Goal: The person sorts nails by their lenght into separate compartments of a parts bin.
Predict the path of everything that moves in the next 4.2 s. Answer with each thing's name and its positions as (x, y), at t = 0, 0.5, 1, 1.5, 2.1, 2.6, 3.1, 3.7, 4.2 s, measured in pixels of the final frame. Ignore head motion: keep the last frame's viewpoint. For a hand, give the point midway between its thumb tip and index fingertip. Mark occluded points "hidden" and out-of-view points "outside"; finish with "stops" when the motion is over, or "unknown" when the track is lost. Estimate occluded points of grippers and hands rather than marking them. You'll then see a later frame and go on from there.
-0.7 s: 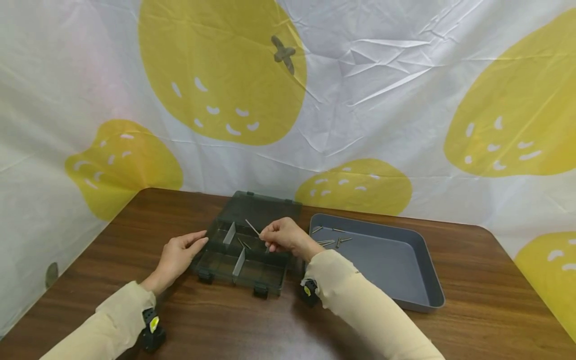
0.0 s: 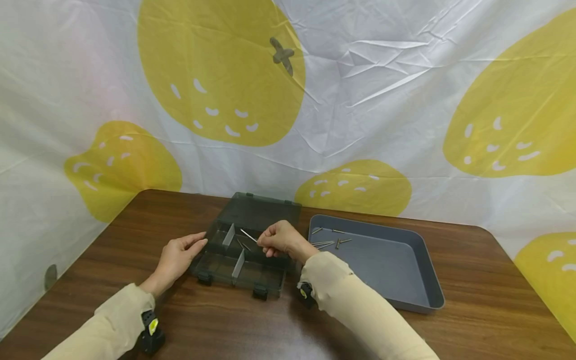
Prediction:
right hand: (264, 241) (264, 241) (267, 235) (289, 225) (322, 220) (333, 227) (331, 234) (330, 237) (332, 240)

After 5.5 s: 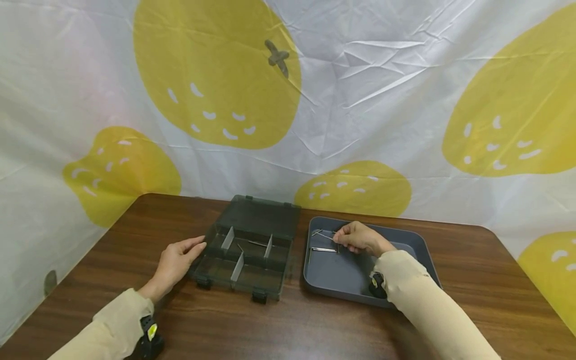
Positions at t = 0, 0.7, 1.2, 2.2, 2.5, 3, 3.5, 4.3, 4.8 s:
long silver nail: (326, 236) (319, 223) (303, 217) (267, 224) (262, 227) (259, 225) (250, 229) (245, 240) (244, 243)
right hand: (335, 237) (330, 227) (314, 221) (279, 229) (275, 231) (273, 230) (264, 233) (261, 241) (261, 244)

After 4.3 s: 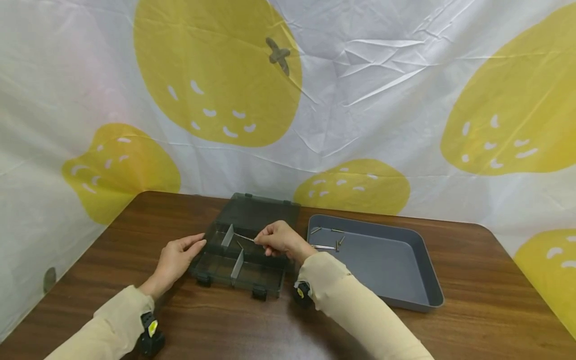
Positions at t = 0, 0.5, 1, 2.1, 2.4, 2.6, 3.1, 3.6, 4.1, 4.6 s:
right hand: (261, 239) (261, 241) (261, 242) (297, 226) (315, 228) (323, 232) (333, 240) (332, 243) (332, 245) (331, 248)

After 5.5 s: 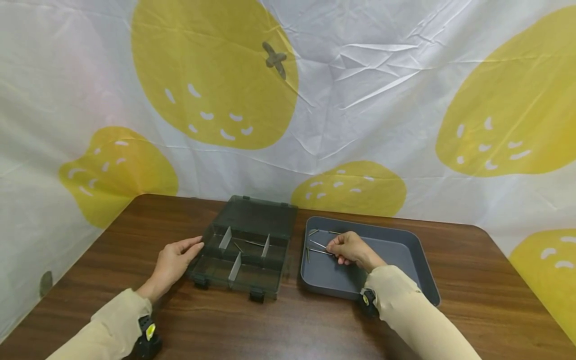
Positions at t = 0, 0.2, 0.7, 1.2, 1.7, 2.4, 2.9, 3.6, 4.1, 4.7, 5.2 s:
long silver nail: (319, 244) (319, 243) (319, 237) (308, 229) (286, 223) (265, 221) (257, 226) (249, 233) (245, 239) stops
right hand: (328, 246) (328, 246) (328, 241) (317, 234) (297, 229) (277, 228) (269, 231) (263, 236) (260, 241) stops

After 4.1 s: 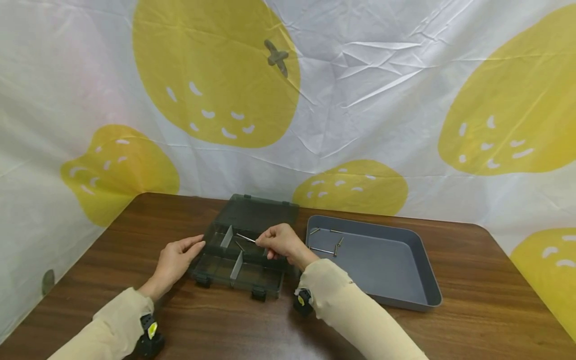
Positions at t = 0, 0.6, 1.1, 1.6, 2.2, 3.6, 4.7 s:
long silver nail: (247, 238) (246, 242) (248, 242) (253, 256) stops
right hand: (262, 240) (261, 242) (262, 242) (267, 234) (299, 229) (332, 245) (331, 249)

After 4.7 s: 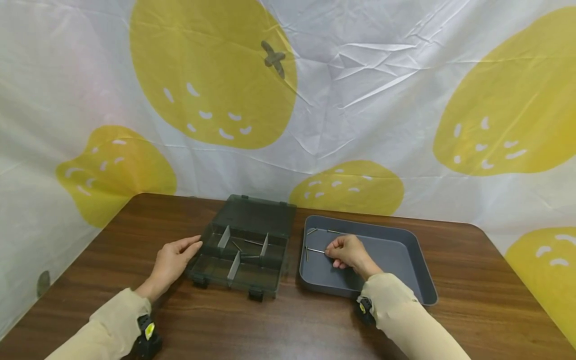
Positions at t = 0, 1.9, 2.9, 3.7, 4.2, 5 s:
long silver nail: (317, 251) (318, 242) (321, 238) (321, 235) (312, 227) (272, 224)
right hand: (328, 249) (325, 247) (326, 243) (325, 241) (319, 235) (283, 232)

